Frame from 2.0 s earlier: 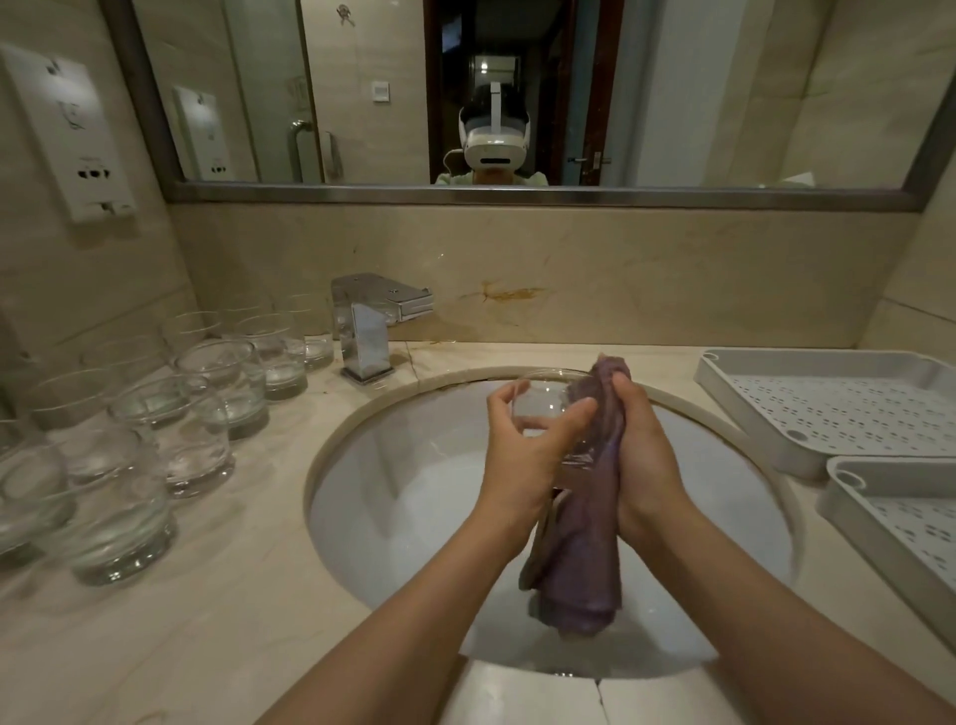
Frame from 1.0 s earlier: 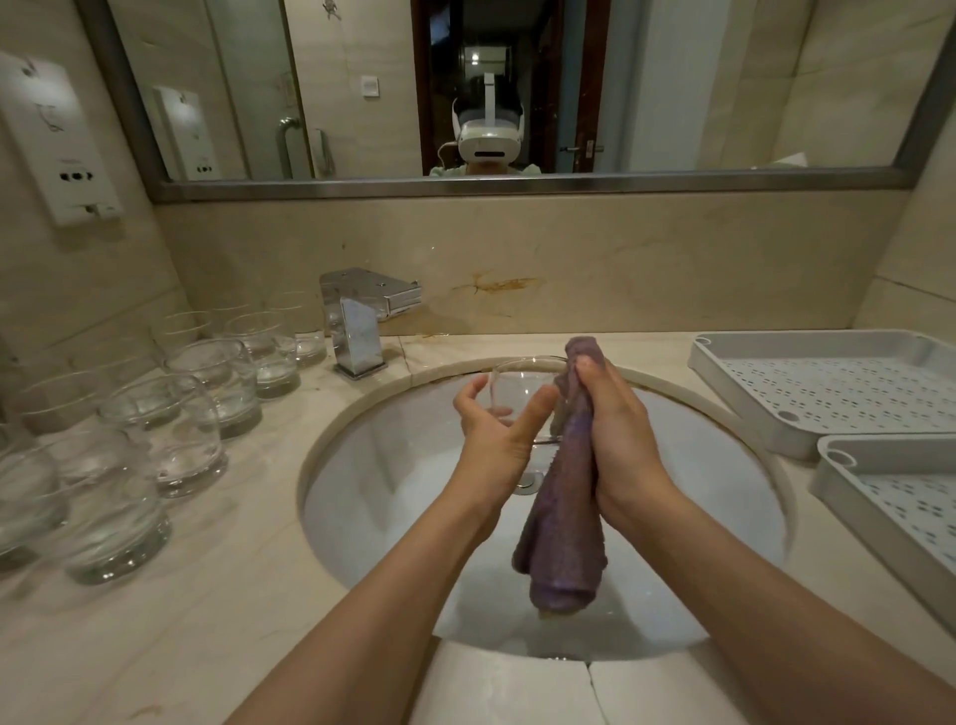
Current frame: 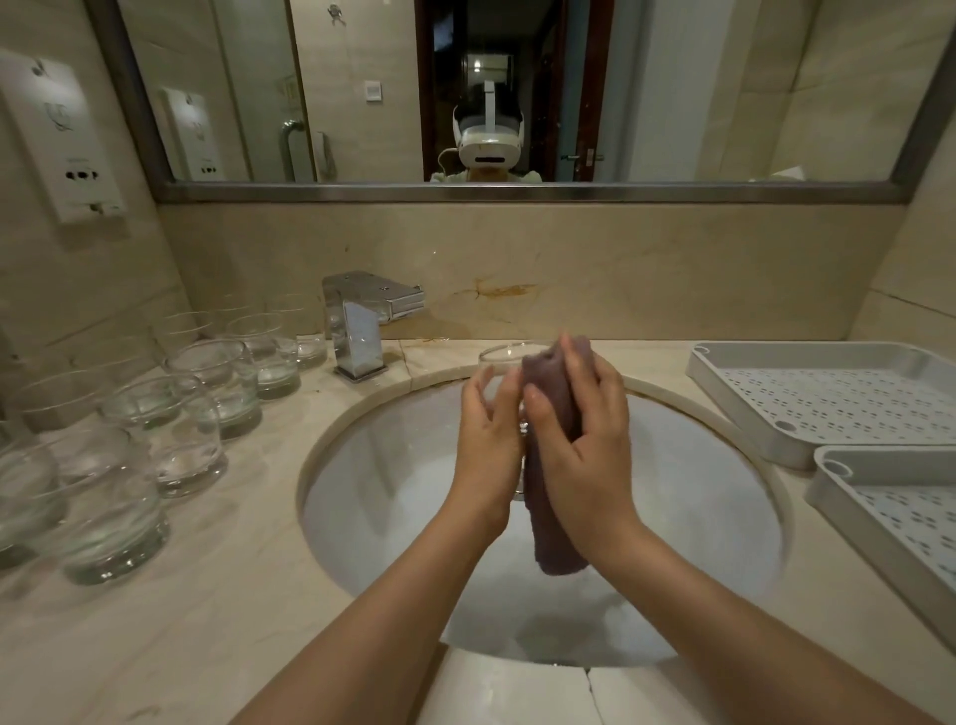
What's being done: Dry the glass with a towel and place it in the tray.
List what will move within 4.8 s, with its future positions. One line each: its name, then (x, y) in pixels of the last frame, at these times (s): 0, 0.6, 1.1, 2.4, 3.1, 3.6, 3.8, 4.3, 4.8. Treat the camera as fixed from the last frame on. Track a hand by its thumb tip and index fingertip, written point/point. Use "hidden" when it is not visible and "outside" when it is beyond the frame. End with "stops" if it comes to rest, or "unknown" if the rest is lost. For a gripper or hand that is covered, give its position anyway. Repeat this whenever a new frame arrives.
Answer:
purple towel: (550, 456) (573, 494) (579, 489) (584, 472) (611, 513) (611, 568) (607, 559) (637, 576) (629, 557)
clear drinking glass: (512, 389) (534, 395) (546, 396) (496, 416) (505, 434) (530, 474) (512, 464) (544, 478) (517, 468)
left hand: (533, 355)/(512, 363) (573, 383)/(505, 355) (581, 417)/(536, 368) (502, 448)/(506, 378) (504, 451)/(520, 388) (535, 510)/(539, 418) (499, 516)/(528, 412) (528, 528)/(550, 413) (506, 519)/(533, 421)
right hand: (527, 383)/(553, 327) (588, 353)/(573, 345) (596, 351)/(572, 352) (550, 393)/(539, 359) (543, 477)/(548, 402) (531, 534)/(500, 480) (516, 516)/(497, 468) (543, 531)/(520, 483) (542, 534)/(544, 449)

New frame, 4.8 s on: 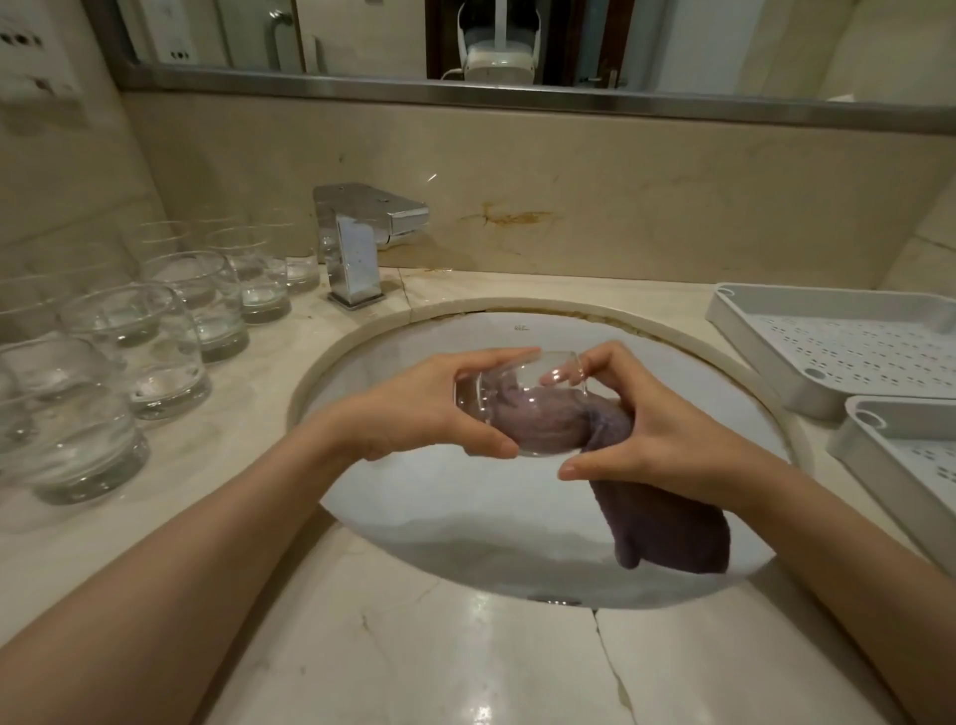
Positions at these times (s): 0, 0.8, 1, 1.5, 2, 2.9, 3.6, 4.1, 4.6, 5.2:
purple towel: (645, 501) (636, 519) (624, 499) (655, 527) (590, 452) (643, 514) (645, 514) (648, 524) (580, 448) (584, 451)
clear drinking glass: (526, 404) (548, 430) (546, 402) (555, 436) (535, 412) (560, 421) (562, 417) (554, 422) (545, 409) (543, 412)
left hand: (512, 456)/(546, 355) (526, 475)/(571, 350) (529, 454)/(569, 327) (538, 478)/(563, 368) (524, 460)/(561, 359) (525, 456)/(585, 354) (527, 453)/(579, 350) (537, 474)/(570, 358) (526, 459)/(563, 342) (532, 465)/(560, 344)
right hand: (551, 474)/(559, 384) (543, 488)/(522, 427) (544, 458)/(528, 394) (558, 478)/(533, 427) (547, 471)/(521, 412) (553, 446)/(536, 409) (554, 463)/(536, 399) (544, 474)/(529, 416) (555, 468)/(526, 399) (552, 473)/(522, 415)

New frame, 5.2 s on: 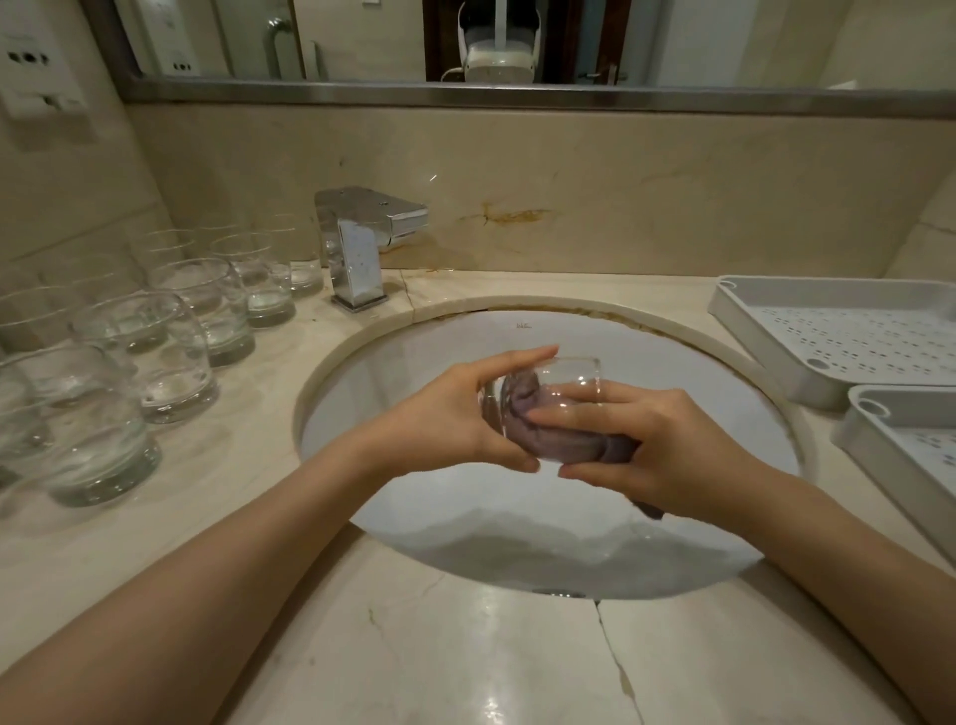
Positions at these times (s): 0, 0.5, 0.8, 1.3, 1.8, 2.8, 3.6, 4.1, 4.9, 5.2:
purple towel: (586, 445) (650, 511) (586, 462) (606, 444) (652, 510) (581, 462) (576, 451) (576, 456) (589, 472) (659, 482)
clear drinking glass: (545, 408) (564, 408) (545, 428) (547, 407) (562, 414) (531, 430) (543, 419) (542, 418) (543, 447) (547, 401)
left hand: (535, 460)/(560, 341) (528, 445)/(580, 329) (542, 489)/(560, 369) (532, 463)/(564, 341) (532, 450)/(579, 339) (530, 481)/(564, 374) (543, 469)/(561, 361) (536, 473)/(563, 355) (554, 496)/(574, 380) (550, 456)/(561, 342)
right hand: (554, 467)/(524, 411) (554, 450)/(541, 391) (560, 489)/(522, 431) (547, 461)/(524, 407) (556, 460)/(539, 396) (553, 481)/(518, 418) (561, 474)/(533, 407) (556, 476)/(522, 422) (551, 508)/(512, 442) (574, 443)/(554, 382)

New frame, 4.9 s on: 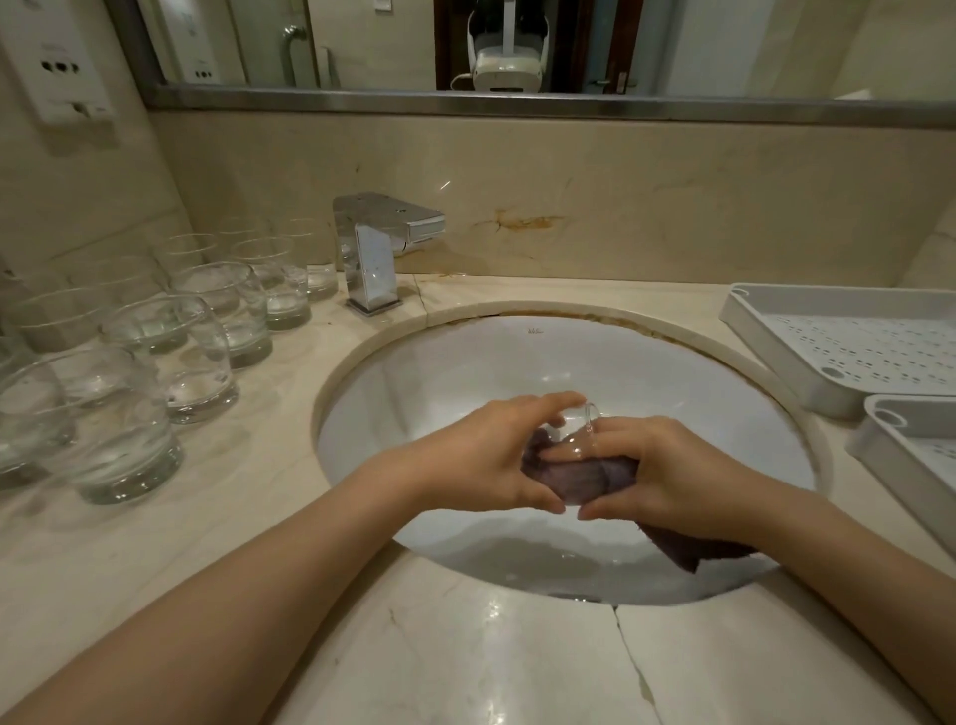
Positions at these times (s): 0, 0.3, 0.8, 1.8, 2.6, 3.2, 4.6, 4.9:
purple towel: (605, 478) (676, 490) outside outside (834, 366) (184, 478) (537, 386) (647, 408)
clear drinking glass: (562, 453) (563, 414) (753, 272) (931, 335) (939, 323) stops
clear drinking glass: hidden hidden hidden hidden outside hidden (438, 308) (590, 328)
left hand: (569, 502)/(589, 387) (566, 462)/(577, 349) (804, 301)/(757, 184) outside/(893, 267) (626, 308)/(615, 267) outside (488, 252)/(429, 260) (636, 279)/(578, 292)
right hand: (567, 513)/(528, 447) (590, 449)/(571, 389) (954, 271)/outside outside (689, 279)/(692, 214) outside/(8, 290) (518, 294)/(524, 178) (641, 327)/(656, 234)

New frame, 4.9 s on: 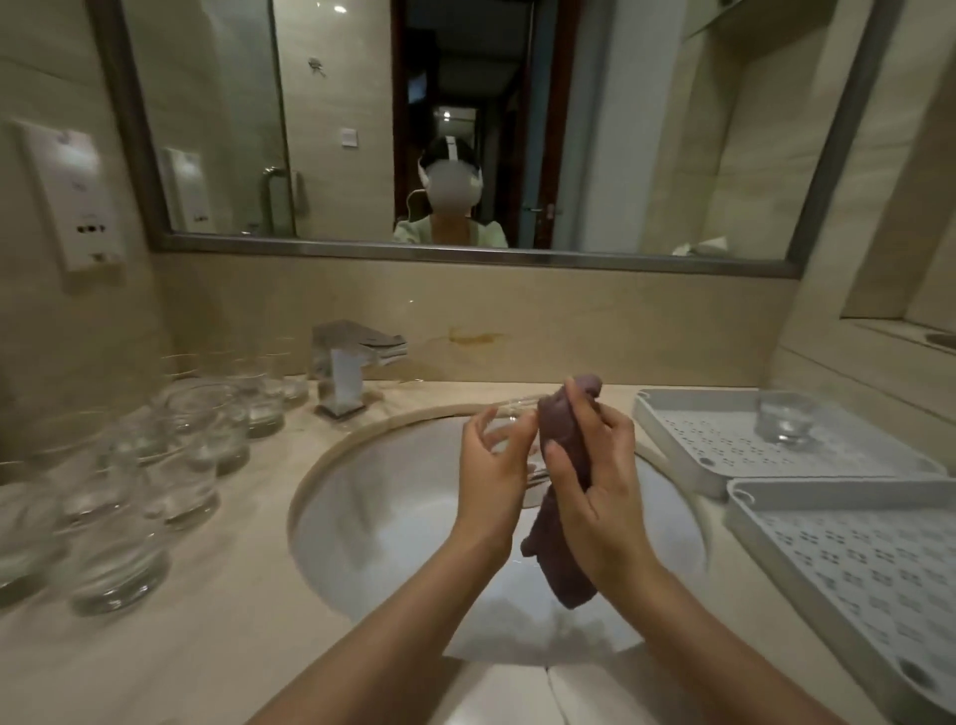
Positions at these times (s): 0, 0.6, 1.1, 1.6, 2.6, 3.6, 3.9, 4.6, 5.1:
purple towel: (559, 501) (541, 512) (518, 520) (503, 515) (528, 536) (515, 516) (523, 534) (510, 527) (493, 514)
clear drinking glass: (520, 441) (507, 442) (495, 448) (481, 441) (507, 457) (476, 435) (498, 455) (482, 444) (466, 441)
left hand: (547, 407)/(513, 408) (535, 413)/(488, 408) (497, 414)/(482, 415) (488, 414)/(464, 399) (517, 426)/(494, 413) (497, 409)/(458, 395) (499, 424)/(478, 410) (509, 419)/(470, 410) (469, 411)/(455, 413)
right hand: (550, 443)/(556, 381) (545, 420)/(558, 387) (526, 405)/(518, 401) (502, 429)/(510, 394) (544, 414)/(527, 416) (506, 424)/(512, 391) (533, 410)/(517, 408) (523, 415)/(519, 393) (478, 440)/(490, 402)

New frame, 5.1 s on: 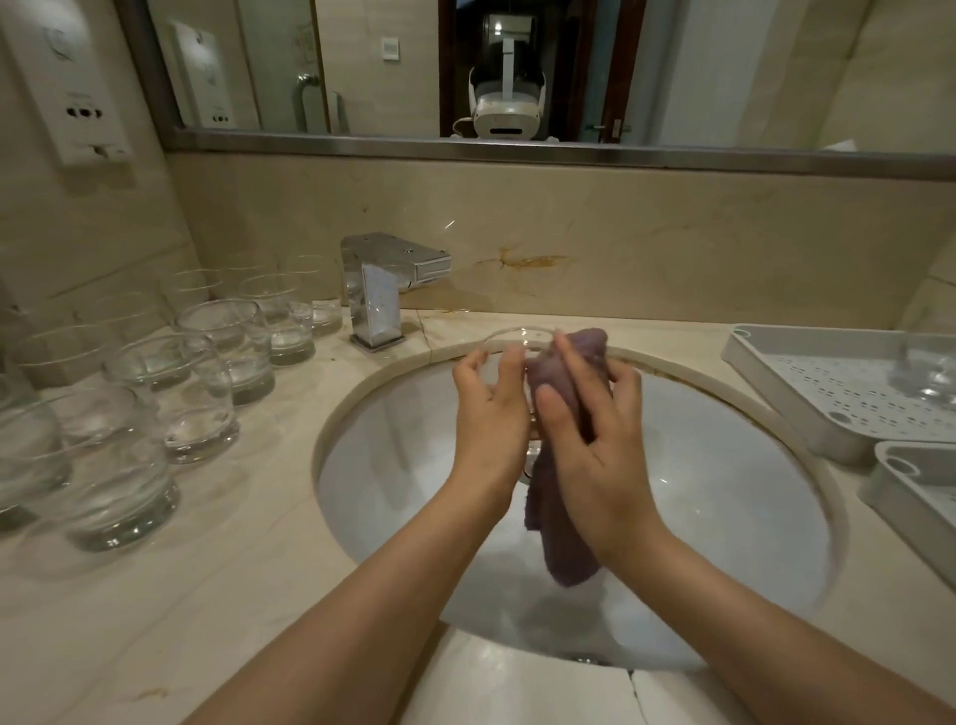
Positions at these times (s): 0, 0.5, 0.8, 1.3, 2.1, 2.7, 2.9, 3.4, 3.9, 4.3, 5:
purple towel: (556, 471) (593, 498) (562, 445) (591, 507) (603, 481) (599, 497) (593, 490) (585, 503) (574, 432) (592, 500) (589, 496)
clear drinking glass: (521, 377) (570, 393) (531, 385) (569, 392) (572, 380) (582, 394) (563, 389) (568, 390) (530, 386) (581, 390) (573, 382)
left hand: (526, 339)/(506, 343) (632, 373)/(539, 333) (514, 344)/(504, 354) (610, 370)/(538, 341) (621, 375)/(533, 313) (616, 384)/(553, 332) (597, 366)/(528, 322) (558, 357)/(548, 352) (519, 348)/(513, 343) (622, 364)/(555, 335) (613, 356)/(553, 342)
right hand: (539, 375)/(556, 326) (629, 343)/(592, 349) (532, 383)/(552, 323) (622, 343)/(593, 349) (632, 320)/(609, 314) (627, 334)/(586, 355) (627, 331)/(608, 322) (624, 345)/(590, 348) (547, 380)/(566, 319) (634, 340)/(592, 350) (629, 338)/(588, 353)

